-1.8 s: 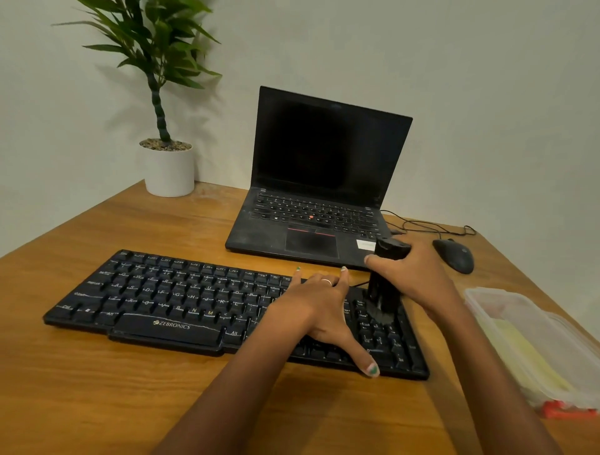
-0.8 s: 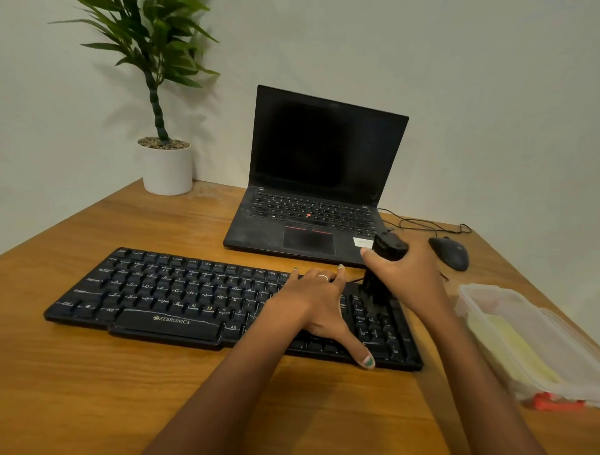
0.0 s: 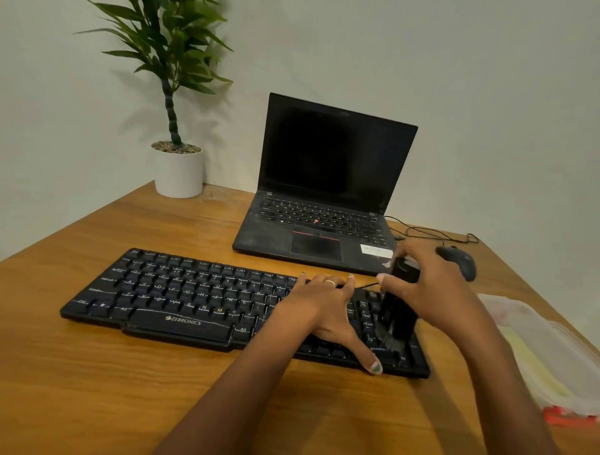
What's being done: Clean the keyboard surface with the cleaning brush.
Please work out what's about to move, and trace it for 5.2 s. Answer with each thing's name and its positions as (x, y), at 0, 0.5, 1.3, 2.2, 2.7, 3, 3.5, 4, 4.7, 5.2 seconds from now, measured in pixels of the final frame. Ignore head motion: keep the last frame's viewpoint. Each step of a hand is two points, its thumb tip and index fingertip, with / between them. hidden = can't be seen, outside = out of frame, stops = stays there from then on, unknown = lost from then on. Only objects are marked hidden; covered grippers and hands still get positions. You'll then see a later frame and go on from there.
black cleaning brush: (400, 303) (395, 306) (402, 317) (387, 285) (376, 272) (392, 319) (392, 308) (384, 291) (394, 313) (371, 264)
left hand: (374, 362)/(357, 271) (375, 362)/(358, 271) (375, 361)/(359, 269) (378, 362)/(362, 270) (372, 364)/(354, 270) (373, 362)/(351, 265) (374, 362)/(350, 265) (373, 365)/(352, 269) (372, 367)/(340, 274) (374, 368)/(333, 265)
right hand: (376, 271)/(390, 258) (366, 281)/(378, 267) (378, 280)/(391, 269) (376, 256)/(390, 244) (367, 243)/(379, 233) (367, 285)/(378, 269) (372, 272)/(386, 263) (371, 262)/(385, 252) (365, 283)/(375, 268) (349, 241)/(359, 226)

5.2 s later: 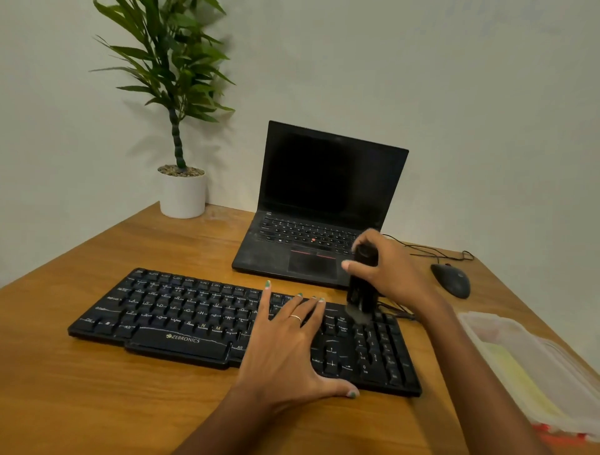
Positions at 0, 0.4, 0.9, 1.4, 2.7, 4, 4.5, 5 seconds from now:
black cleaning brush: (363, 283) (344, 279) (335, 274) (315, 274) (373, 286) (339, 306) (319, 308) (321, 304)
left hand: (364, 385)/(326, 284) (356, 383)/(310, 272) (349, 384)/(298, 269) (347, 384)/(295, 271) (347, 384)/(296, 270) (343, 381)/(294, 272) (342, 381)/(296, 276) (340, 377)/(295, 278)
right hand: (341, 261)/(351, 247) (326, 271)/(329, 249) (314, 264)/(321, 243) (298, 261)/(307, 246) (360, 261)/(371, 252) (316, 305)/(317, 281) (298, 302)/(301, 278) (300, 299)/(301, 277)

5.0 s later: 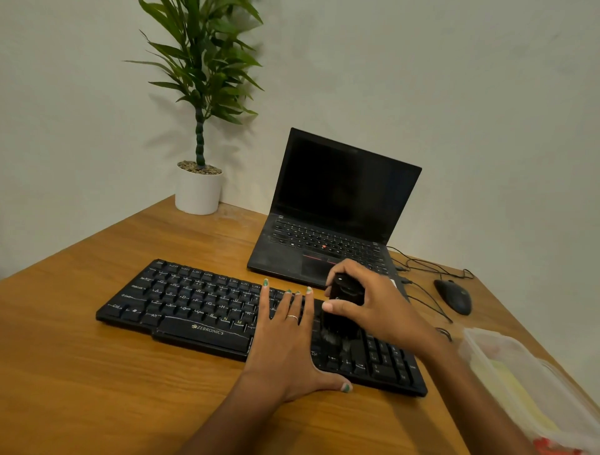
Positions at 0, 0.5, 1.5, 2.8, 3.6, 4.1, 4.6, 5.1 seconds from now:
black cleaning brush: (343, 309) (359, 321) (368, 333) (351, 345) (365, 334) (385, 299) (370, 313) (365, 298)
left hand: (354, 380)/(312, 282) (353, 381)/(313, 281) (352, 379)/(314, 283) (350, 375)/(314, 283) (354, 379)/(314, 281) (354, 380)/(317, 284) (353, 379)/(325, 289) (355, 378)/(327, 291)
right hand: (323, 303)/(325, 281) (337, 316)/(343, 293) (348, 323)/(356, 303) (327, 314)/(337, 296) (349, 308)/(362, 294) (363, 283)/(374, 266) (357, 286)/(364, 280) (357, 272)/(365, 267)

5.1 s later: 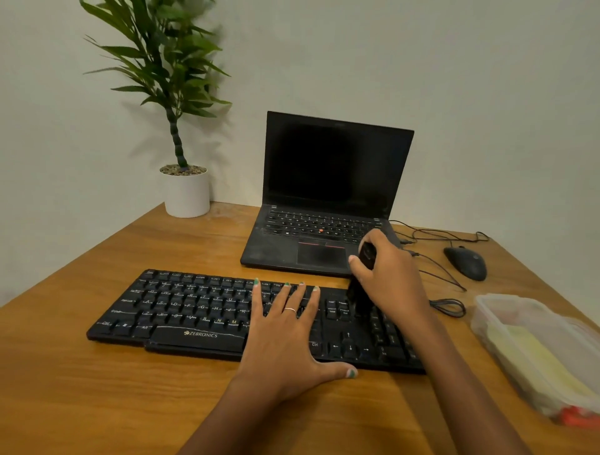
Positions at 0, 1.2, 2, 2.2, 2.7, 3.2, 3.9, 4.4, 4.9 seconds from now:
black cleaning brush: (362, 279) (337, 279) (367, 273) (358, 280) (363, 273) (371, 277) (366, 272) (362, 271) (361, 273)
left hand: (358, 364)/(320, 276) (356, 362)/(317, 277) (356, 364)/(313, 277) (355, 360)/(313, 278) (352, 355)/(314, 278) (352, 354)/(314, 276) (322, 348)/(287, 312) (318, 343)/(284, 305) (317, 345)/(284, 303)
right hand: (349, 252)/(358, 246) (324, 252)/(333, 247) (358, 245)/(368, 237) (352, 247)/(360, 244) (354, 245)/(363, 236) (361, 248)/(384, 231) (351, 275)/(364, 223) (348, 279)/(363, 227) (344, 282)/(358, 229)

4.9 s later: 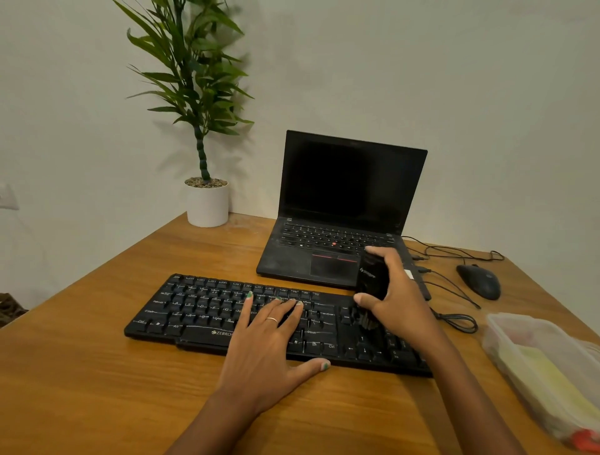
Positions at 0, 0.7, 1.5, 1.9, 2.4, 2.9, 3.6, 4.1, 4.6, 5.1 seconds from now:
black cleaning brush: (371, 286) (378, 284) (353, 284) (348, 291) (327, 267) (321, 263) (321, 268) (334, 272) (339, 284) (340, 288)
left hand: (328, 354)/(297, 313) (329, 353)/(300, 316) (329, 358)/(307, 294) (329, 354)/(305, 290) (332, 353)/(308, 293) (329, 350)/(306, 291) stops
right hand: (355, 295)/(369, 244) (361, 287)/(382, 241) (336, 295)/(351, 245) (332, 301)/(345, 249) (315, 277)/(325, 231) (308, 270)/(322, 227) (306, 276)/(320, 230) (317, 282)/(335, 238) (322, 293)/(341, 247) (324, 299)/(342, 251)

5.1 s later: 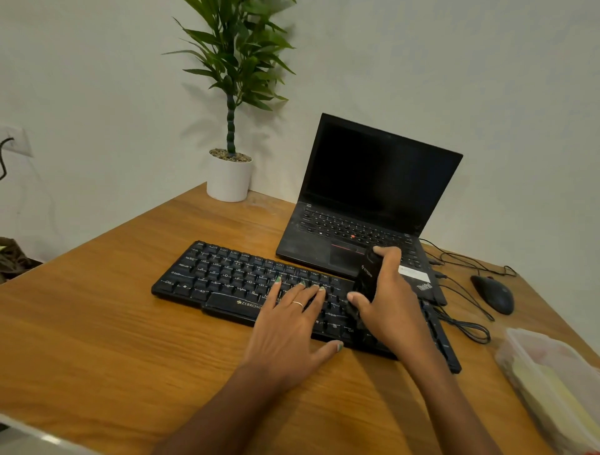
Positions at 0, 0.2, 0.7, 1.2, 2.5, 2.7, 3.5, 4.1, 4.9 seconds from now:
black cleaning brush: (367, 281) (363, 271) (368, 275) (369, 289) (357, 293) (357, 300) (360, 267) (353, 258) (355, 265)
right hand: (348, 290)/(374, 245) (347, 277)/(373, 234) (349, 280)/(380, 238) (347, 294)/(378, 251) (336, 299)/(363, 251) (335, 306)/(362, 255) (343, 272)/(375, 234) (337, 261)/(367, 225) (339, 270)/(366, 232)

